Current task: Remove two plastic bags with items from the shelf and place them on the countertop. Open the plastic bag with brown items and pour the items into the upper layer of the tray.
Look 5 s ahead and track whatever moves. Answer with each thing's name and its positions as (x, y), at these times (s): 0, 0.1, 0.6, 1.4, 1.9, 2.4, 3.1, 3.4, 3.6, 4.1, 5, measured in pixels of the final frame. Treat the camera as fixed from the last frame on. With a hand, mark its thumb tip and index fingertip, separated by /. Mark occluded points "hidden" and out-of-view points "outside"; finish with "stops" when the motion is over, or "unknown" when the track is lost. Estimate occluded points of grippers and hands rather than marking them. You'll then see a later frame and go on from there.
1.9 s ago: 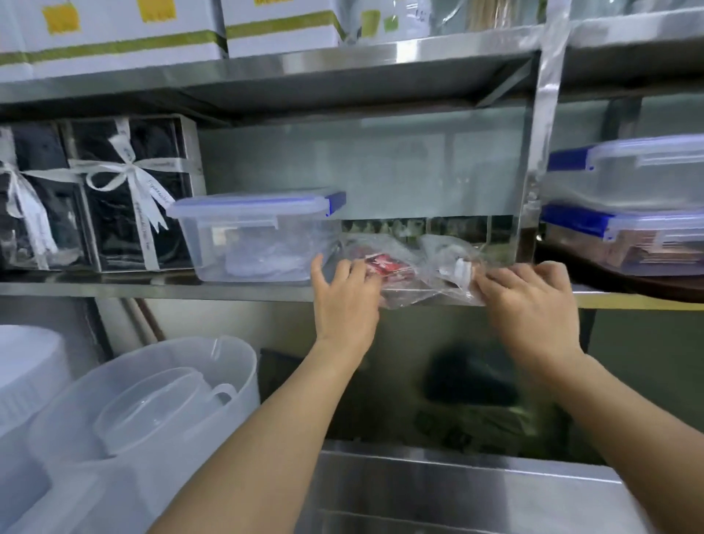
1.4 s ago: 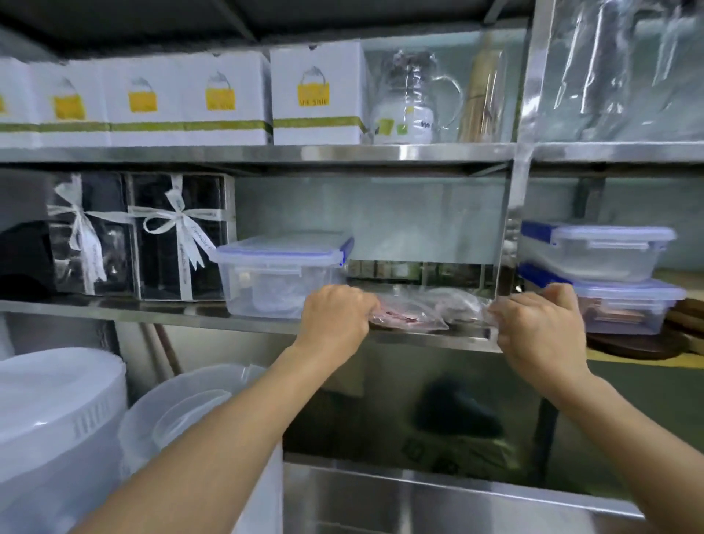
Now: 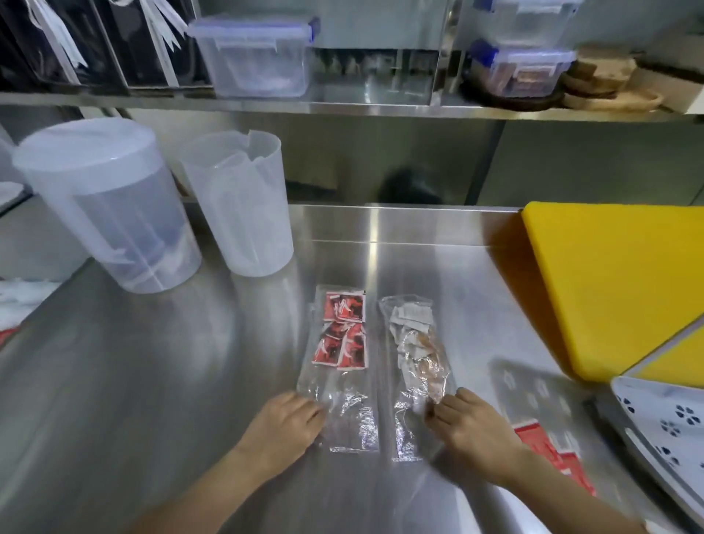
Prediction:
clear plastic bag for brown packets: (416, 372) (415, 376) (417, 380) (418, 366) (454, 370) (456, 364) (489, 382) (527, 331) (505, 312) (454, 361) (451, 327)
clear plastic bag for red packets: (341, 369) (338, 371) (337, 368) (317, 366) stops
bunch of brown and white packets: (418, 344) (417, 349) (414, 348) (417, 340) (464, 359) (476, 347) (480, 376) (543, 383) (516, 413) (505, 460) (545, 408)
left hand: (310, 425)/(317, 424) (305, 437)/(317, 430) (362, 384)/(367, 374) (434, 378)/(437, 395) (420, 410)/(378, 371) (404, 380)/(414, 384) (465, 394)/(516, 333) (508, 239)/(499, 259) (516, 181)/(512, 199) (528, 293)/(592, 252) (379, 227)/(376, 237)
right hand: (444, 430)/(445, 434) (447, 450)/(443, 439) (433, 401)/(423, 383) (411, 401)/(423, 361) (491, 407)/(476, 396) (447, 396)/(456, 353) (514, 390)/(498, 391) (574, 297)/(577, 292) (582, 310)/(581, 301) (535, 304)/(531, 292) (615, 288)/(607, 291)

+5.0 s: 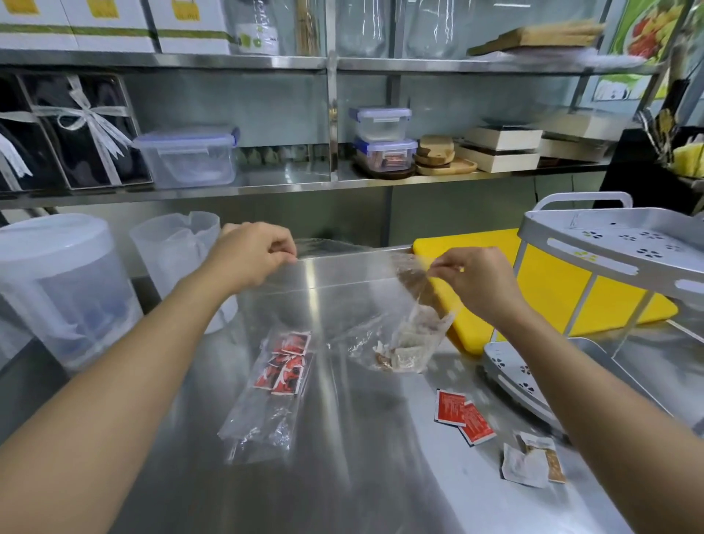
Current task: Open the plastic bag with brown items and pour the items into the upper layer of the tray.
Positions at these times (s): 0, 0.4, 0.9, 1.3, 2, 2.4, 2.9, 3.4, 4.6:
clear plastic bag for brown packets: (352, 306) (355, 310) (335, 281) (444, 296) (625, 146) outside (685, 207) (672, 211) (694, 160)
bunch of brown and white packets: (412, 341) (421, 355) (450, 347) (531, 336) (625, 215) outside outside outside (679, 209)
left hand: (298, 254)/(297, 259) (309, 252)/(312, 256) (477, 260)/(467, 261) (578, 224)/(572, 225) outside outside (640, 125)/(648, 127) (585, 163)/(584, 162) outside
right hand: (431, 265)/(430, 269) (434, 276)/(435, 279) (473, 258)/(474, 253) (564, 252)/(573, 250) (635, 276)/(630, 261) outside outside outside outside

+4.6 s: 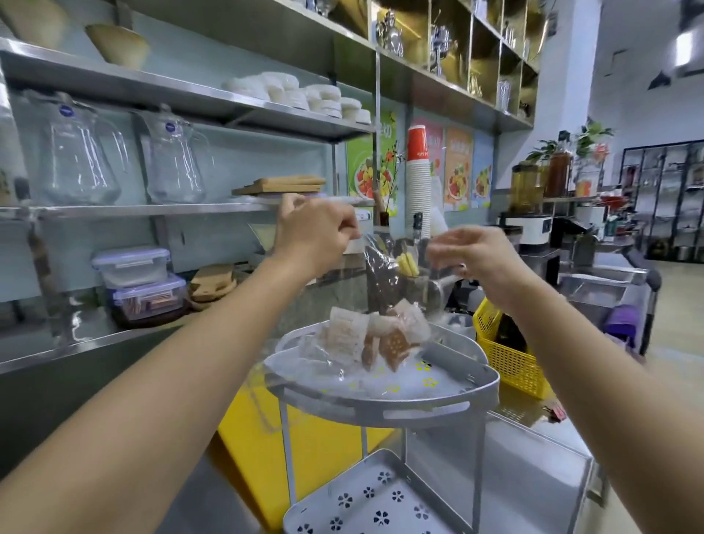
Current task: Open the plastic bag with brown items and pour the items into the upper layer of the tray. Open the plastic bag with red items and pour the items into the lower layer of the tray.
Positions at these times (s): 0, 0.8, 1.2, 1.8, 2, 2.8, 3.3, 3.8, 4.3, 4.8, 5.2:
clear plastic bag for brown packets: (363, 297) (350, 316) (350, 276) (367, 273) (368, 281) (216, 281) outside hidden hidden hidden hidden
bunch of brown and white packets: (374, 334) (388, 351) (385, 299) (375, 362) stops
left hand: (362, 217)/(360, 225) (301, 325)/(299, 325) (304, 259)/(303, 265) (318, 296)/(312, 287) (310, 313)/(307, 314) (131, 335)/(131, 346) outside unknown
right hand: (427, 251)/(426, 246) (418, 329)/(417, 329) (434, 224)/(439, 230) (429, 273)/(431, 274) (428, 306)/(431, 312) (295, 270)/(319, 285) outside outside outside outside outside

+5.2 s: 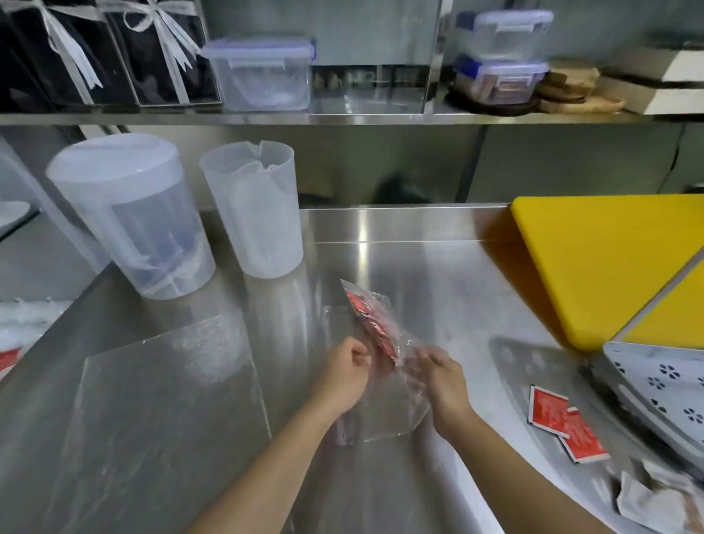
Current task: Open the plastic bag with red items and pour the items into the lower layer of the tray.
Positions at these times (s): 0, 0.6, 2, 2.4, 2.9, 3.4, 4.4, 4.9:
clear plastic bag for red packets: (376, 358) (398, 355) (555, 256) (500, 283) (523, 224) (498, 280) (529, 270) (539, 257)
bunch of red packets: (374, 325) (416, 331) (512, 351) (421, 364) (513, 321) (522, 341) (523, 336) (487, 330)
left hand: (368, 352)/(368, 351) (388, 398)/(387, 397) (490, 199)/(466, 160) (541, 177)/(546, 171) (579, 42)/outside (642, 236)/(620, 240) (570, 169)/(554, 180) (664, 159)/(642, 173)
right hand: (417, 352)/(405, 356) (458, 363)/(499, 339) (612, 184)/(630, 188) (601, 219)/(590, 191) (562, 251)/(567, 258) (596, 281)/(592, 289) outside/(695, 240) (669, 320)/(654, 287)

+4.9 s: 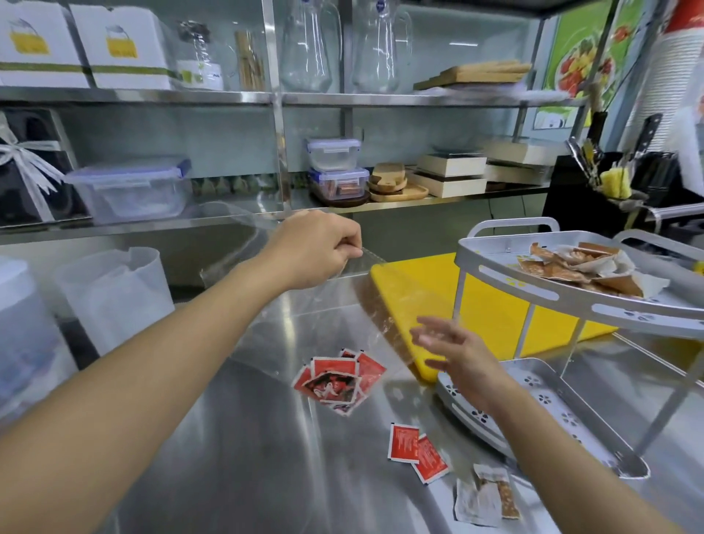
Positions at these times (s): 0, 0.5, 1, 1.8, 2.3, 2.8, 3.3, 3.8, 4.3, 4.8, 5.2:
clear plastic bag for red packets: (313, 314) (346, 344) (510, 357) (468, 373) (556, 395) (544, 402) (576, 377) (559, 405) (542, 403) (550, 389) (512, 401)
bunch of red packets: (339, 381) (417, 395) (556, 391) (571, 446) (595, 417) (594, 437) (636, 406) (591, 436) (563, 431) (570, 404) (561, 434)
left hand: (361, 242)/(359, 250) (383, 267)/(380, 276) (474, 310)/(472, 317) (574, 408)/(570, 417) (534, 363)/(551, 372) (527, 400)/(498, 335) (527, 384)/(521, 375) (551, 384)/(559, 364) (529, 362)/(533, 371) (527, 339)/(528, 344) (503, 410)/(480, 420)
right hand: (415, 342)/(412, 320) (444, 356)/(439, 358) (572, 366)/(566, 373) (590, 421)/(591, 446) (611, 413)/(611, 407) (617, 415)/(611, 415) (672, 408)/(673, 406) (596, 422)/(602, 430) (594, 436)/(614, 449) (611, 382)/(614, 396) (596, 466)/(589, 472)

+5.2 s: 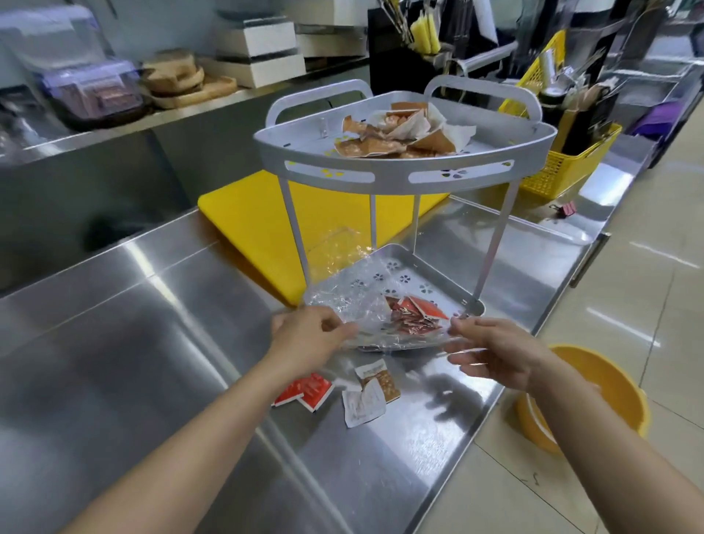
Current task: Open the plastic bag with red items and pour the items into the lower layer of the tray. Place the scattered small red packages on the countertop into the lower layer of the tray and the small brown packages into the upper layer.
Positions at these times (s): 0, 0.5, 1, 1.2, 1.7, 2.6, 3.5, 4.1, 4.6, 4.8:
clear plastic bag for red packets: (368, 303) (380, 296) (389, 265) (386, 265) (378, 338) (389, 242) outside outside outside outside
bunch of red packets: (416, 314) (420, 292) (428, 265) (418, 280) (394, 299) stops
left hand: (361, 316)/(343, 334) (321, 288)/(318, 296) (318, 230)/(317, 241) (318, 225)/(320, 235) (298, 358)/(313, 340) (273, 234)/(289, 247) outside outside outside (121, 476)/(96, 452)
right hand: (446, 329)/(442, 336) (448, 286)/(445, 285) (465, 232)/(462, 230) (469, 227)/(462, 226) (479, 272)/(446, 330) (481, 232)/(491, 245) (25, 466)/(23, 494) outside (79, 509)/(103, 465) (212, 427)/(217, 391)

